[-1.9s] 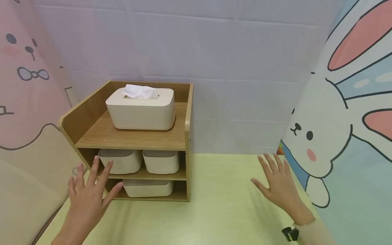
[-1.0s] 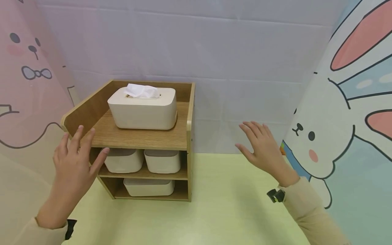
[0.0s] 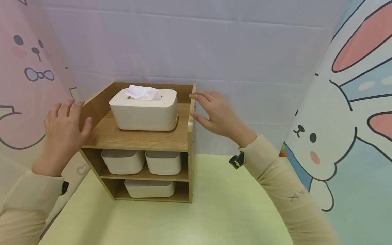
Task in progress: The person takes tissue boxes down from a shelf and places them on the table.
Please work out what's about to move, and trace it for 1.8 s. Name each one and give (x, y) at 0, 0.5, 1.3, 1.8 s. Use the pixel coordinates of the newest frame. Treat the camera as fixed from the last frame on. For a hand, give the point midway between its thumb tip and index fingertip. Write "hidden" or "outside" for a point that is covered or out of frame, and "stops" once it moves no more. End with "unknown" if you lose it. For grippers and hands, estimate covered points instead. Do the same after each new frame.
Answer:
right hand: (189, 105) (165, 105) (158, 110) (156, 112)

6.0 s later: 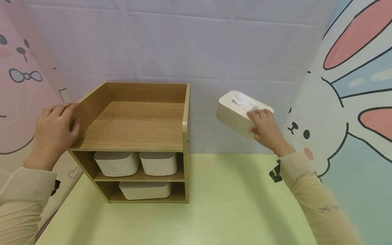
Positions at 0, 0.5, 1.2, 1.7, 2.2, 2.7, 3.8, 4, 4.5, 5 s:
cream tissue box: (244, 114) (255, 136) (269, 160) (273, 166) stops
right hand: (249, 121) (258, 144) (268, 166) (271, 172) (267, 174) (267, 174) (243, 159) (235, 159) (214, 165) (197, 176)

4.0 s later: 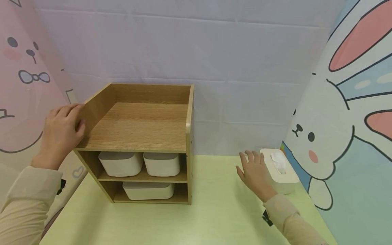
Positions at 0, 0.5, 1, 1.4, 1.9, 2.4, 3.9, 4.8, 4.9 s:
right hand: (238, 160) (217, 167) (200, 177) (189, 184) (175, 185) (163, 179) (159, 161) (163, 166) (163, 167)

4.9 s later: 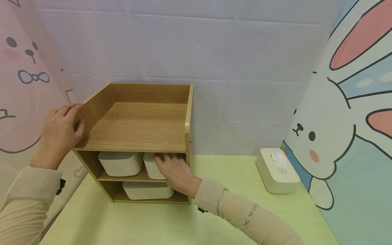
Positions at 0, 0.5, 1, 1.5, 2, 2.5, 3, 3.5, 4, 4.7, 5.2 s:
cream tissue box: (161, 166) (161, 167) (162, 170) (161, 174) (161, 178) (162, 185) (165, 190) (172, 198) (182, 203) (201, 210) (214, 209)
right hand: (163, 167) (164, 168) (164, 171) (166, 178) (168, 185) (173, 198) (183, 208) (191, 216) (203, 219) (223, 228) (233, 227)

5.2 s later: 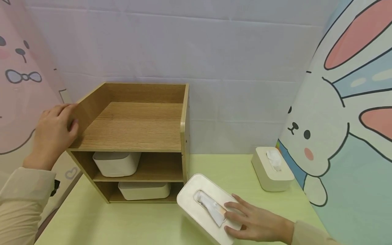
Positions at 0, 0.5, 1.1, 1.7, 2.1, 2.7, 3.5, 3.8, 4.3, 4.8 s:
cream tissue box: (210, 209) (222, 196) (230, 184) (237, 174) (240, 170) (242, 166) stops
right hand: (229, 226) (238, 210) (238, 196) (240, 187) (242, 182) (243, 178) (234, 174) (221, 174) (202, 186) (188, 202)

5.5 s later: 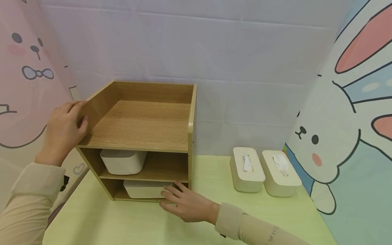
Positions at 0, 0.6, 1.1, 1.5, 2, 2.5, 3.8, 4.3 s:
cream tissue box: (123, 162) (123, 162) (123, 162) (123, 163) (122, 163) (124, 164) (128, 167) (132, 169)
right hand: (164, 205) (145, 178) (131, 165) (125, 162) (122, 162) (123, 163) (129, 169) (133, 171)

